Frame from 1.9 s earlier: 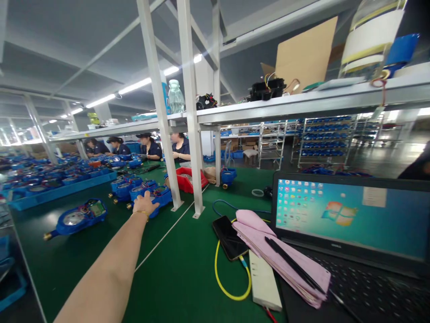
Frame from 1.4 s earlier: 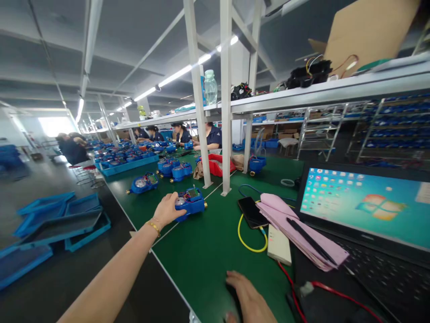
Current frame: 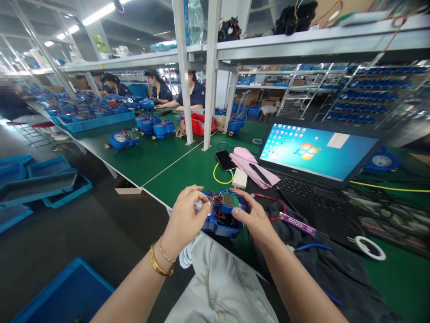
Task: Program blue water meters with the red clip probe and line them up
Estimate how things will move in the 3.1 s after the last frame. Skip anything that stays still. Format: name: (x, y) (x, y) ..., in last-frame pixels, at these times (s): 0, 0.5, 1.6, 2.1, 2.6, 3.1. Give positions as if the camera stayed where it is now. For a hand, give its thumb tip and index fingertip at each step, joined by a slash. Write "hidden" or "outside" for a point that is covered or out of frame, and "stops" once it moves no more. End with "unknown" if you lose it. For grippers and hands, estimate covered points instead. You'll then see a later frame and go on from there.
blue water meter with open top: (220, 213) (224, 212) (220, 212) (216, 213) (210, 210) (215, 214)
blue-handled cutting pliers: (306, 249) (306, 249) (306, 249) (306, 249) (303, 245) (341, 227)
left hand: (206, 204)/(208, 205) (207, 202)/(211, 204) (207, 198)/(210, 203) (210, 197)/(204, 200) (211, 197)/(205, 196) (210, 197)/(207, 201)
right hand: (230, 209)/(231, 192) (231, 207)/(231, 192) (227, 218)/(231, 195) (228, 228)/(226, 194) (309, 260)/(315, 265) (361, 230)/(334, 230)

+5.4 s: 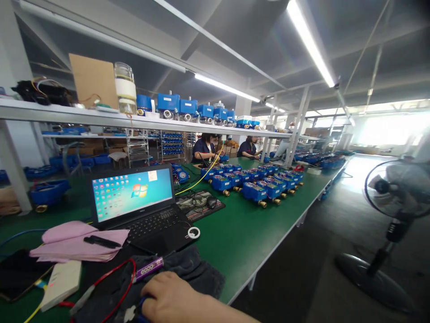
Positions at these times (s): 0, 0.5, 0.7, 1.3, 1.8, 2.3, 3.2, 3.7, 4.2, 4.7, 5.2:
red clip probe with cable: (114, 272) (114, 272) (114, 272) outside outside (69, 318) outside outside outside outside outside
blue-handled cutting pliers: (138, 311) (152, 318) stops
right hand: outside (174, 264)/(169, 269) (166, 264)/(161, 269) (93, 305)/(79, 315) outside outside outside outside outside outside outside

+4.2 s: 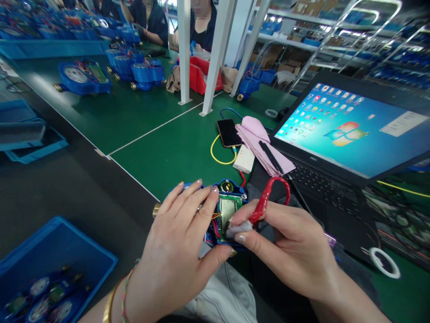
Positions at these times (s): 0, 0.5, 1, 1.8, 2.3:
left hand: (228, 243)/(221, 196) (230, 245)/(221, 197) (229, 242)/(220, 195) (220, 234)/(217, 193) (219, 234)/(217, 195)
right hand: (234, 230)/(233, 227) (233, 233)/(231, 230) (233, 231)/(229, 229) (231, 230)/(227, 232) (231, 231)/(228, 235)

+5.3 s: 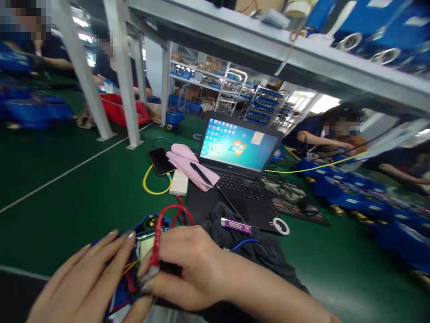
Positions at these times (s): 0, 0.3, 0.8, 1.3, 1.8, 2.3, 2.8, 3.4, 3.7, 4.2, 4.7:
blue water meter with open top: (136, 256) (133, 266) (133, 267) (137, 267) (133, 273) hidden hidden (103, 289) (111, 285) (240, 296) (352, 306)
red clip probe with cable: (156, 251) (156, 254) (157, 256) (184, 204) (202, 260) stops
right hand: (137, 292)/(140, 289) (139, 292)/(140, 300) (139, 290)/(143, 300) (178, 213)/(171, 219) (161, 212)/(153, 210) (130, 190)/(128, 204) (156, 156)/(151, 175) (148, 289)/(154, 243) (145, 287)/(151, 248) unknown

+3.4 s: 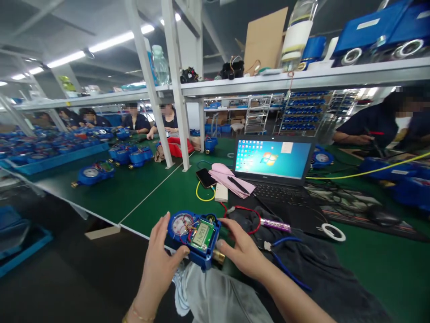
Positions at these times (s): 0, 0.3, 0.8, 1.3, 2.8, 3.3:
blue water meter with open top: (195, 237) (196, 241) (281, 264) (426, 304) hidden hidden
left hand: (186, 242)/(170, 216) (172, 248)/(186, 253) unknown

